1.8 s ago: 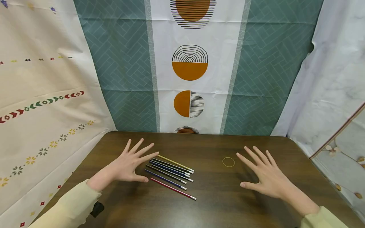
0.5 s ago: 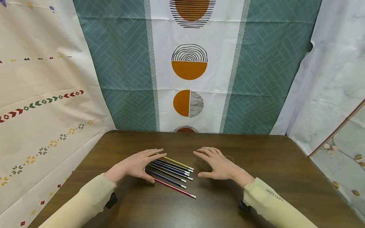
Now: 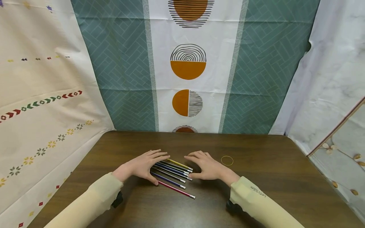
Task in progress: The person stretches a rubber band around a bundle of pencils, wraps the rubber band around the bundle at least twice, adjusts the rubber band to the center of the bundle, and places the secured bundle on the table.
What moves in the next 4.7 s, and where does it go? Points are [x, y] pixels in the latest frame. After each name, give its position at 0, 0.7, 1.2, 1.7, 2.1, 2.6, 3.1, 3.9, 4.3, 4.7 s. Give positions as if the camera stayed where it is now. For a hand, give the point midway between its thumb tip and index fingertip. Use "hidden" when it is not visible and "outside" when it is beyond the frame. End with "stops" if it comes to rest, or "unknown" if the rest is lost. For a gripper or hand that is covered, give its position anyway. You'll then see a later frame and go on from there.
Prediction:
bundle of pencils: [169, 173] [170, 172] [171, 172] [172, 171] [174, 170] [176, 169] stops
right hand: [185, 167] [180, 172] [180, 176] [183, 173] [186, 169] [187, 166] [191, 164] stops

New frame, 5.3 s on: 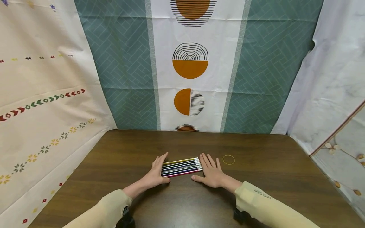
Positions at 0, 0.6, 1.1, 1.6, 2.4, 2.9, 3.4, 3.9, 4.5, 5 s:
left hand: [167, 167] [168, 166] [169, 168] [169, 172] [169, 172] [169, 172] [169, 171] [170, 176] [172, 176] [175, 176]
right hand: [194, 166] [189, 165] [187, 165] [187, 166] [188, 167] [189, 168] [189, 168] stops

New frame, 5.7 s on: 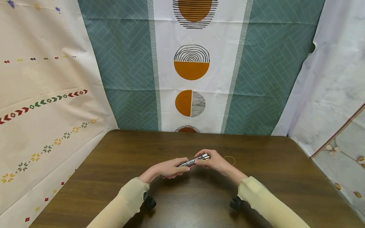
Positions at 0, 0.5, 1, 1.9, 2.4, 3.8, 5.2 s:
bundle of pencils: [185, 165] [189, 164] [190, 160] [190, 159] [191, 160] [191, 161] [193, 163]
left hand: [188, 170] [191, 167] [193, 165] [195, 163] [196, 164] [197, 164] [198, 170]
right hand: [193, 160] [197, 153] [200, 147] [202, 147] [203, 151] stops

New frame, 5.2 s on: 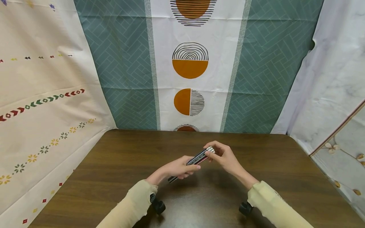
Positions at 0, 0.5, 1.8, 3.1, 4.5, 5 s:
left hand: [197, 169] [199, 166] [200, 164] [199, 161] [196, 161] [196, 163]
right hand: [204, 150] [202, 149] [206, 152] [208, 147] [227, 150] [229, 155]

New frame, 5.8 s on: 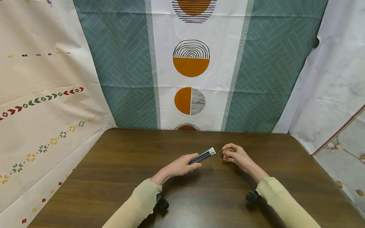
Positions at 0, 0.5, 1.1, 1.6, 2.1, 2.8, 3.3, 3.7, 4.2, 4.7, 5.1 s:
bundle of pencils: [192, 162] [193, 163] [194, 164] [191, 166] [193, 165] [193, 157] [191, 149] [190, 149] [191, 151] [191, 156] [190, 162]
yellow rubber band: [223, 156] [225, 159] [222, 157] [218, 152] [208, 159] [205, 156] [203, 157] [203, 154] [207, 146] [204, 149] [204, 154]
left hand: [199, 166] [200, 167] [201, 168] [198, 169] [200, 169] [201, 161] [198, 149] [196, 149] [198, 151] [198, 158] [200, 163]
right hand: [222, 152] [223, 156] [219, 155] [212, 149] [203, 159] [205, 157] [201, 173] [202, 162] [209, 139] [204, 143] [199, 149]

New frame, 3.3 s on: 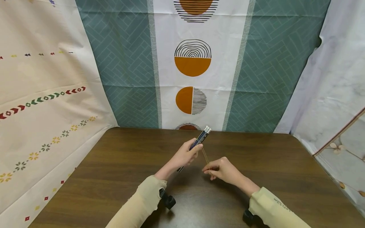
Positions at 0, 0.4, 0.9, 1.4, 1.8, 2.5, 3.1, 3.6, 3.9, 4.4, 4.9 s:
bundle of pencils: [193, 148] [191, 148] [192, 150] [192, 155] [192, 161] [191, 174] [193, 162] [192, 157] [192, 158] [191, 160] [193, 163]
yellow rubber band: [205, 156] [204, 153] [208, 145] [206, 148] [206, 153] [205, 165] [202, 159] [201, 151] [204, 153] [204, 156] [206, 162]
left hand: [200, 148] [198, 148] [199, 150] [200, 157] [202, 162] [197, 181] [204, 165] [201, 157] [202, 160] [200, 165] [201, 169]
right hand: [203, 173] [203, 161] [211, 138] [206, 142] [200, 148] [198, 155] [206, 148] [209, 144] [207, 145] [204, 149] [209, 158]

